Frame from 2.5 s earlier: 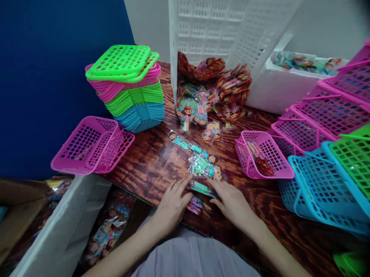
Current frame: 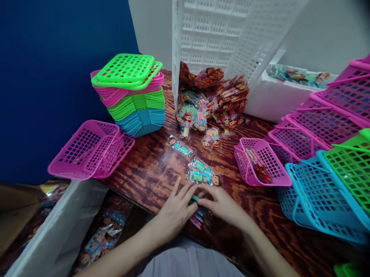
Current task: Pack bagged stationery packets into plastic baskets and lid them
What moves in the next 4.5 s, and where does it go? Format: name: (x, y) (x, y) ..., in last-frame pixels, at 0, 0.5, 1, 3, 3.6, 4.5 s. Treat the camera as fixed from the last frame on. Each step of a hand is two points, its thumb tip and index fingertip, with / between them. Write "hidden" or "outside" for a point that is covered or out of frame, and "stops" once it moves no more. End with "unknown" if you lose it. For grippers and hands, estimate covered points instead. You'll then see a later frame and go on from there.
stack of bagged stationery packets: (199, 214) (201, 212) (199, 213) (201, 204) (199, 202) (204, 206)
blue-green cartoon stationery packet: (202, 178) (200, 179) (197, 196) hidden hidden hidden
blue-green cartoon stationery packet: (201, 167) (199, 171) (197, 193) hidden hidden hidden
yellow cartoon stationery packet: (211, 138) (211, 138) (211, 138) (208, 155) (205, 183) (208, 183)
left hand: (193, 210)/(197, 205) (190, 208)/(196, 203) (191, 211)/(195, 204) (184, 206)/(194, 197) (182, 209)/(196, 194) (188, 209)/(203, 198)
right hand: (201, 197)/(193, 186) (203, 183)/(204, 181) (200, 195)/(198, 196) (214, 163)/(207, 143) (213, 191)/(206, 182) (211, 193)/(206, 172)

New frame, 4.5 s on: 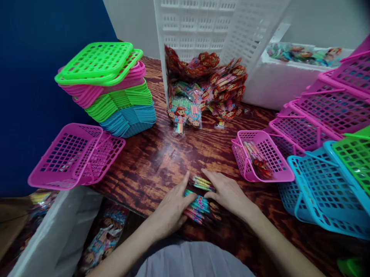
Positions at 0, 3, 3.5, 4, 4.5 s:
stack of bagged stationery packets: (199, 208) (206, 187) (201, 199) (200, 202) (201, 202)
bunch of pink cartoon stationery packets: hidden (199, 140) (195, 157) (196, 131) (200, 134)
left hand: (182, 212)/(198, 199) (198, 187)/(199, 184) (195, 209)/(196, 189) stops
right hand: (207, 193)/(201, 171) (201, 132)/(203, 133) (196, 144)/(195, 140) (199, 123)/(201, 125) (191, 124)/(194, 124)

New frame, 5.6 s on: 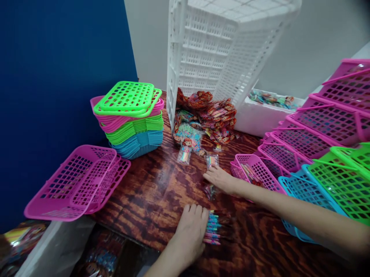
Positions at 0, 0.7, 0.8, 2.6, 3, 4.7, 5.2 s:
stack of bagged stationery packets: (212, 229) (204, 226) (203, 226) (204, 226) (206, 222) (258, 190) (258, 190)
bunch of pink cartoon stationery packets: (212, 185) (205, 182) (200, 172) hidden (204, 208) hidden hidden
left hand: (203, 239)/(207, 218) (195, 238)/(200, 214) (196, 239)/(200, 213) (196, 239)/(200, 214) (202, 232)/(202, 209) (267, 184)/(266, 185) (261, 179)/(259, 181)
right hand: (211, 183)/(207, 182) (199, 175)/(197, 175) (195, 168)/(193, 168) unknown

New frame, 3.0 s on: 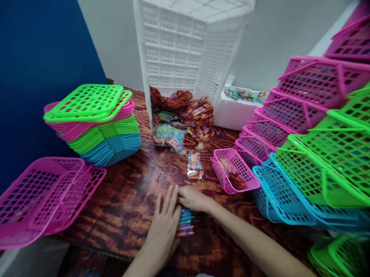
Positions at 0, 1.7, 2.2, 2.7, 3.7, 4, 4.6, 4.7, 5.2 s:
stack of bagged stationery packets: (185, 220) (228, 180) (228, 181) (230, 182) (230, 179) (229, 181) (229, 181) (228, 181) (232, 183)
left hand: (181, 231)/(182, 207) (240, 175)/(240, 176) (236, 171)/(235, 173) (236, 172)/(236, 175) (239, 185)/(241, 181) (237, 191)/(244, 184) (235, 187)/(233, 177) (236, 198)/(232, 177) (236, 186)/(230, 173)
right hand: (175, 195)/(173, 196) (242, 172)/(237, 174) (247, 175)/(245, 169) (246, 171)/(238, 167) (236, 189)/(228, 175) (241, 192)/(234, 177) (242, 190)/(231, 177) (242, 191)/(230, 179) (252, 196)/(239, 191)

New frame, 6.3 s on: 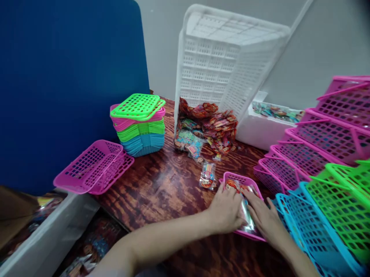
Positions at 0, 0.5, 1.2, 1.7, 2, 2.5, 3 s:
stack of bagged stationery packets: (244, 206) (245, 201) (245, 188) (252, 194) stops
pink cartoon stationery packet: (208, 175) (208, 175) (208, 175) (205, 174) (208, 182) (204, 191) (194, 213)
blue cartoon stationery packet: hidden hidden hidden (197, 152) (189, 163) (182, 187) (188, 206)
left hand: (250, 220)/(240, 198) (249, 219)/(248, 210) (200, 161)/(203, 161) (194, 151)/(196, 149) (184, 163)/(184, 163) (175, 188)/(178, 188) (179, 200)/(189, 187)
right hand: (248, 205)/(241, 191) (251, 195)/(243, 185) (247, 188)/(245, 177) (206, 174)/(212, 161) (209, 178)/(208, 176) (203, 184)/(202, 174) (187, 198)/(184, 198)

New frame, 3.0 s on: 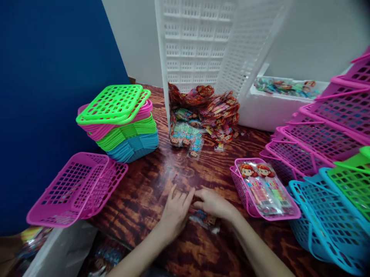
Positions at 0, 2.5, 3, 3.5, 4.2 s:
pink cartoon stationery packet: (205, 219) hidden hidden hidden (200, 230)
blue cartoon stationery packet: (198, 212) hidden hidden hidden (200, 223)
large handful of pink stationery packets: hidden hidden (215, 113) (203, 152) (199, 163)

